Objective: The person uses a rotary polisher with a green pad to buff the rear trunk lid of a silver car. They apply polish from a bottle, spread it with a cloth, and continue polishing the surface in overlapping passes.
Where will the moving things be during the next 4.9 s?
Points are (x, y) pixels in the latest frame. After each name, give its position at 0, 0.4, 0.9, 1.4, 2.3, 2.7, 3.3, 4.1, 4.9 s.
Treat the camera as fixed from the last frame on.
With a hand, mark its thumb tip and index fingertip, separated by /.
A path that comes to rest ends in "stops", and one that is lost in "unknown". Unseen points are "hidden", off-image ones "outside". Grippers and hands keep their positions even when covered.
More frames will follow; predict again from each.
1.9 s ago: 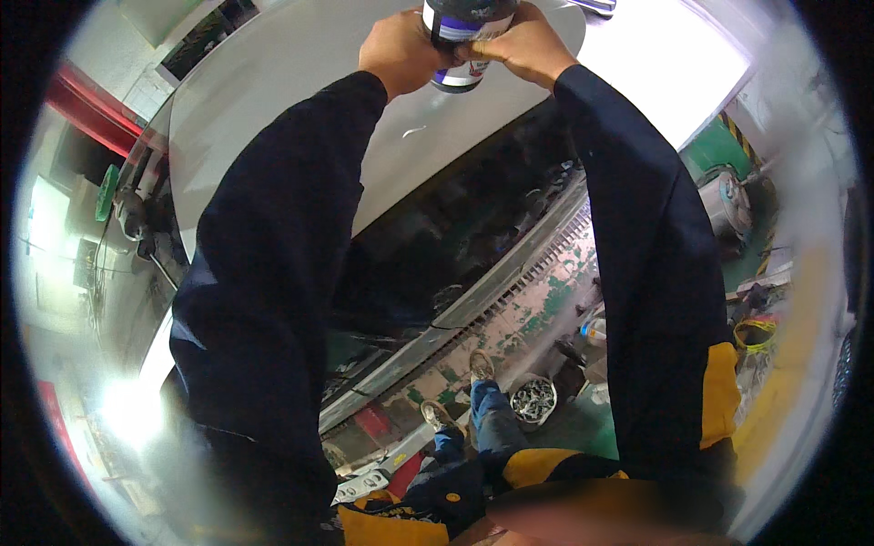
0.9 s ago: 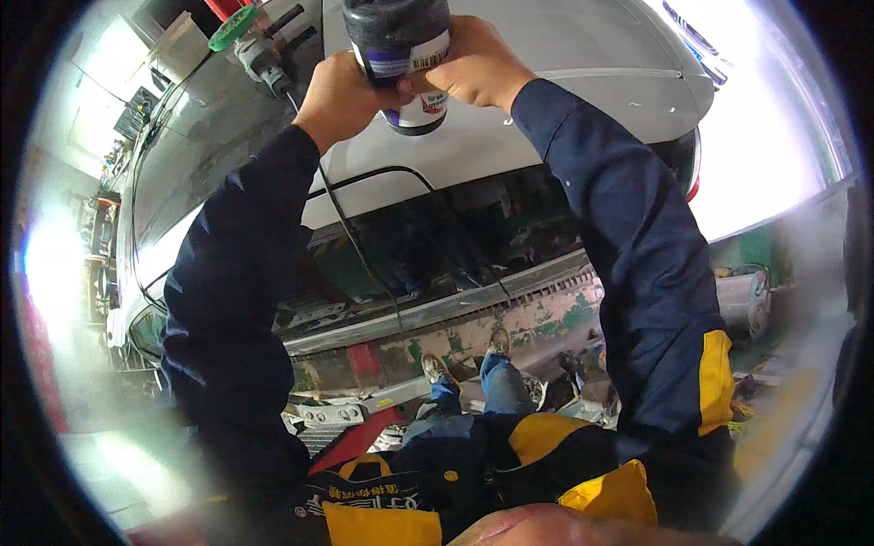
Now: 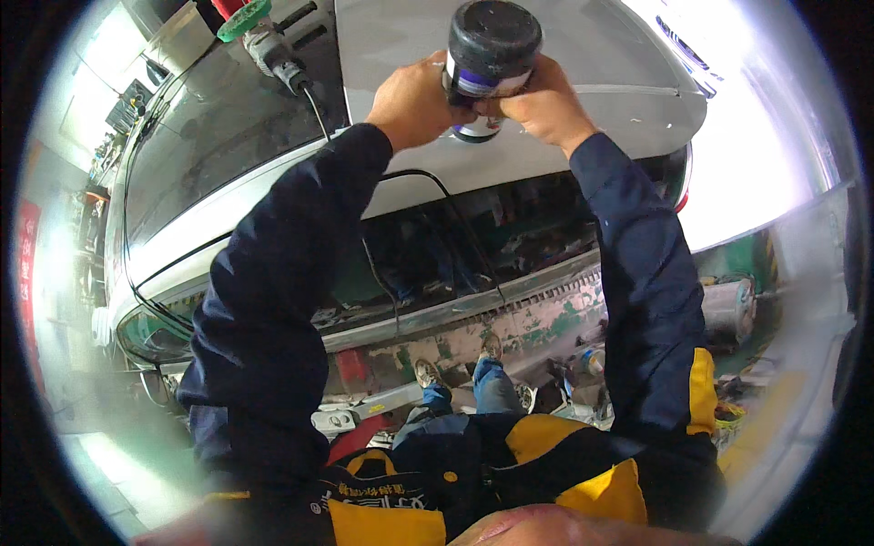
black polish bottle with white and purple label: (486, 71) (444, 187) (196, 255) (180, 129) stops
rotary polisher with green pad: (272, 52) (272, 52) (272, 52) (272, 52) (272, 52) (272, 52) (268, 52) (276, 113) (287, 432)
small beige cloth: hidden (398, 291) (195, 303) (209, 259) (234, 204) (238, 201) (261, 206) (268, 197) (254, 446)
left hand: (470, 115)/(450, 68) (357, 249)/(401, 218) (164, 279)/(167, 253) (181, 118)/(164, 119) (243, 194)/(229, 180) (247, 194)/(233, 177) (263, 202)/(248, 183) (267, 195)/(251, 174) (232, 442)/(261, 405)
right hand: (481, 107)/(485, 72) (432, 211)/(449, 171) (346, 182)/(351, 153) (350, 156)/(353, 140) (343, 155)/(347, 145) (341, 157)/(344, 146) (294, 81)/(318, 70) (347, 233)/(352, 212) (504, 494)/(434, 468)

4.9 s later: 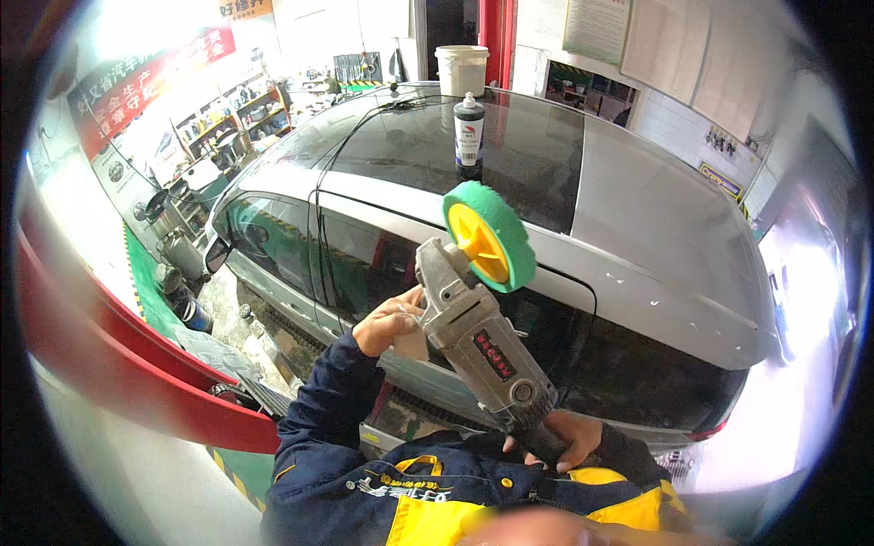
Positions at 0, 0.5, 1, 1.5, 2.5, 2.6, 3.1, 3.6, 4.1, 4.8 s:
rotary polisher with green pad: (481, 341) (500, 386) (484, 403) (485, 386) (496, 409) (494, 407) (530, 368) (660, 303) (767, 318) (820, 332)
small beige cloth: (411, 341) (432, 415) (449, 423) (456, 427) hidden hidden hidden hidden hidden hidden
left hand: (411, 324)/(443, 324) (432, 397)/(453, 404) (460, 423)/(460, 438) (463, 433)/(466, 432) (463, 446)/(476, 438) (464, 443)/(477, 437) (492, 398)/(500, 394) (489, 385)/(507, 382) (454, 353)/(491, 348) (178, 289)/(193, 256)
right hand: (559, 472)/(508, 445) (557, 459)/(538, 438) (537, 449)/(532, 432) (468, 439)/(465, 422) (512, 431)/(504, 431) (514, 431)/(506, 432) (537, 448)/(539, 424) (581, 392)/(594, 361) (669, 391)/(679, 322) (777, 350)/(786, 327)

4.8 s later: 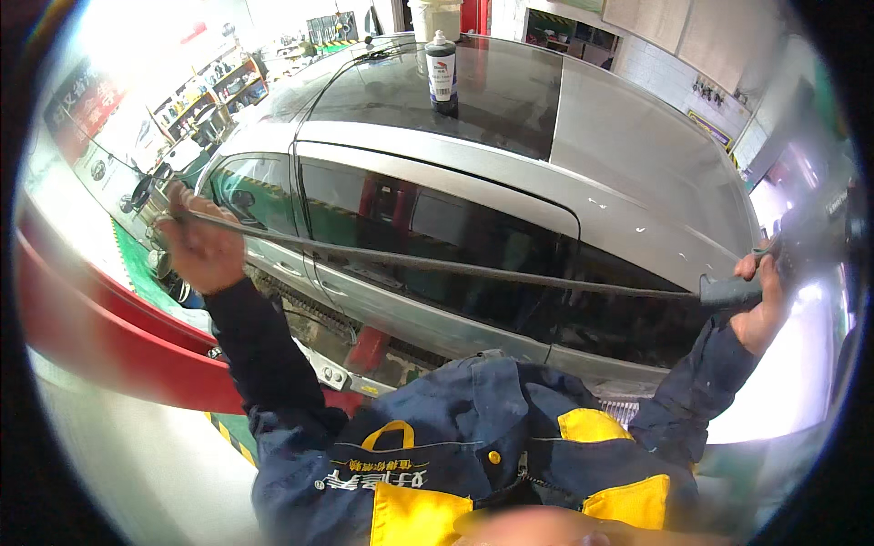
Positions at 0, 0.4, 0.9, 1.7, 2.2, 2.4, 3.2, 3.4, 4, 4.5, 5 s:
rotary polisher with green pad: (813, 239) (836, 206) (821, 328) (609, 284) (632, 253) (624, 245) (662, 279) (646, 287) (644, 295) (618, 260) (683, 269)
left hand: (162, 225)/(175, 190) outside (253, 59)/(250, 44) (549, 278)/(541, 283) (601, 221)/(587, 215) (598, 202)/(581, 196) (635, 254)/(620, 244) (626, 267)/(613, 252) (624, 273)/(612, 260) (589, 239)/(573, 233) (654, 247)/(635, 246)
right hand: (768, 260)/(775, 240) (808, 215)/(808, 203) (821, 312)/(821, 297) (616, 375)/(628, 358) (604, 326)/(609, 328) (598, 303)/(598, 309) (636, 343)/(644, 343) (606, 348)/(612, 348) (604, 354)/(611, 355) (610, 326)/(622, 318) (681, 336)/(688, 337)

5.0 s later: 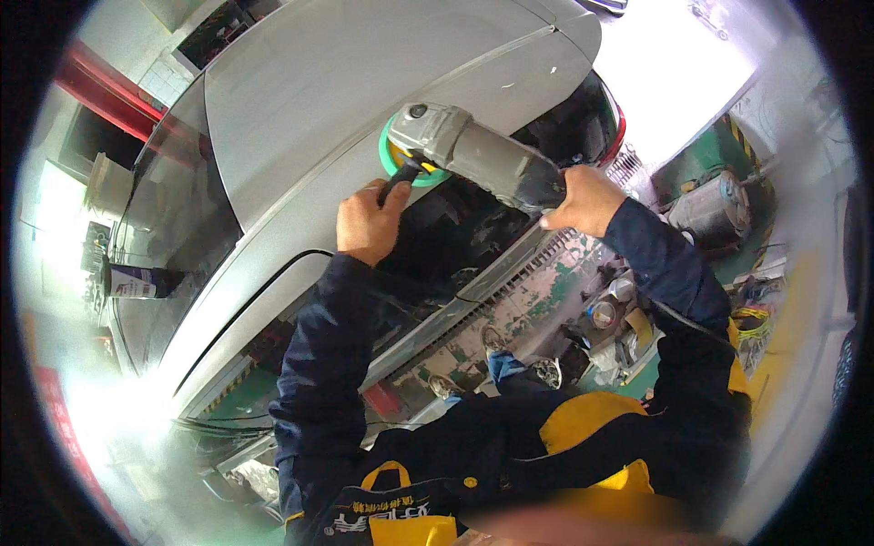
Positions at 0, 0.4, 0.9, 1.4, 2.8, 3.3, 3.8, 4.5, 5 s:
rotary polisher with green pad: (472, 154) (512, 169) (501, 134) (568, 109) (602, 107) (590, 91) (605, 73) (585, 86) (618, 173)
left hand: (409, 184)/(394, 198) (469, 187)/(442, 190) (438, 157)/(418, 170) (526, 99)/(495, 106) (571, 81)/(541, 76) (544, 78)/(525, 53) (337, 209)/(318, 185) (502, 90)/(484, 56) (530, 86)/(523, 54)
right hand: (549, 224)/(560, 205) (540, 240)/(548, 226) (552, 197)/(560, 179) (590, 181)/(594, 172) (604, 172)/(609, 166) (603, 152)/(611, 158) (626, 123)/(635, 127) (608, 147)/(617, 142) (595, 167)/(603, 177)

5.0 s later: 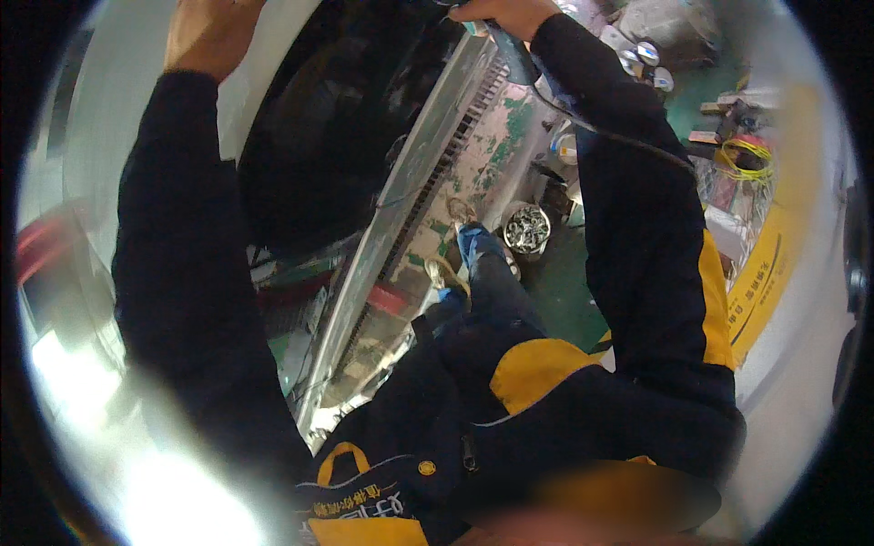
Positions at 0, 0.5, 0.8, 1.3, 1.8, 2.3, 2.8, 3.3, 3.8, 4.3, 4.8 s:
rotary polisher with green pad: (498, 11) (465, 51) (439, 89) (459, 131) (571, 219) (546, 223) outside outside outside outside (376, 21)
left hand: outside (222, 192)/(181, 175) (223, 187)/(177, 170) (223, 194)/(175, 175) (226, 186)/(177, 165) (223, 185)/(179, 164) (222, 191)/(177, 176) (312, 1)/(275, 11) outside outside (342, 63)/(307, 78)
right hand: (456, 15)/(477, 23) (427, 20)/(434, 28) (423, 78)/(425, 73) (445, 195)/(454, 170) (499, 290)/(510, 225) (480, 304)/(502, 249) (501, 79)/(502, 51) (472, 29)/(476, 10) outside outside (448, 84)/(445, 65)

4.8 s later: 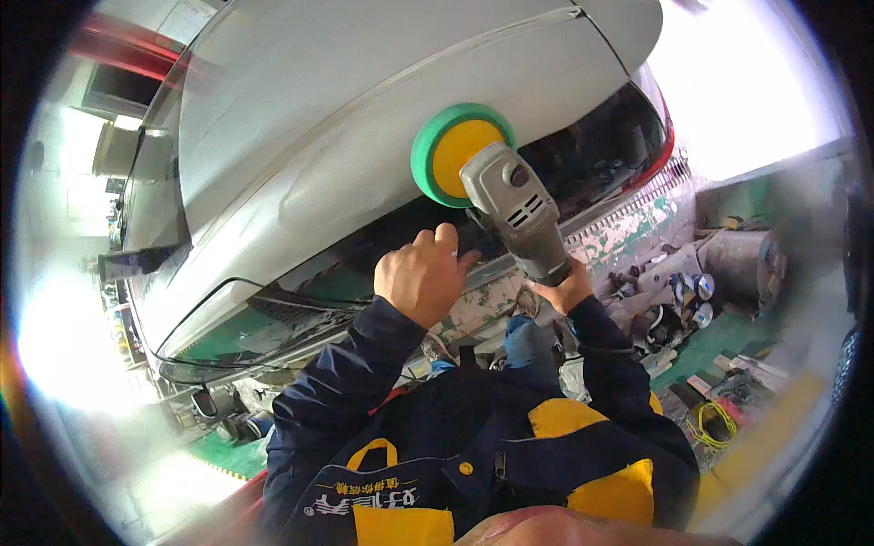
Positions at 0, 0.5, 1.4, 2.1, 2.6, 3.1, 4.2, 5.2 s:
rotary polisher with green pad: (516, 209) (342, 267) (499, 184) (677, 69) (677, 49) (696, 76) (689, 50) (686, 97)
left hand: (470, 257)/(439, 249) (302, 317)/(283, 312) (434, 217)/(402, 209) (633, 42)/(590, 34) (627, 17)/(583, 14) (658, 34)/(634, 16) (650, 16)/(606, 7) (651, 69)/(610, 59)
right hand: (530, 283)/(538, 261) (401, 320)/(416, 291) (535, 281)/(554, 253) (696, 158)/(701, 156) (700, 127)/(708, 124) (693, 139)/(696, 148) (702, 120)/(708, 129) (691, 184)/(696, 176)

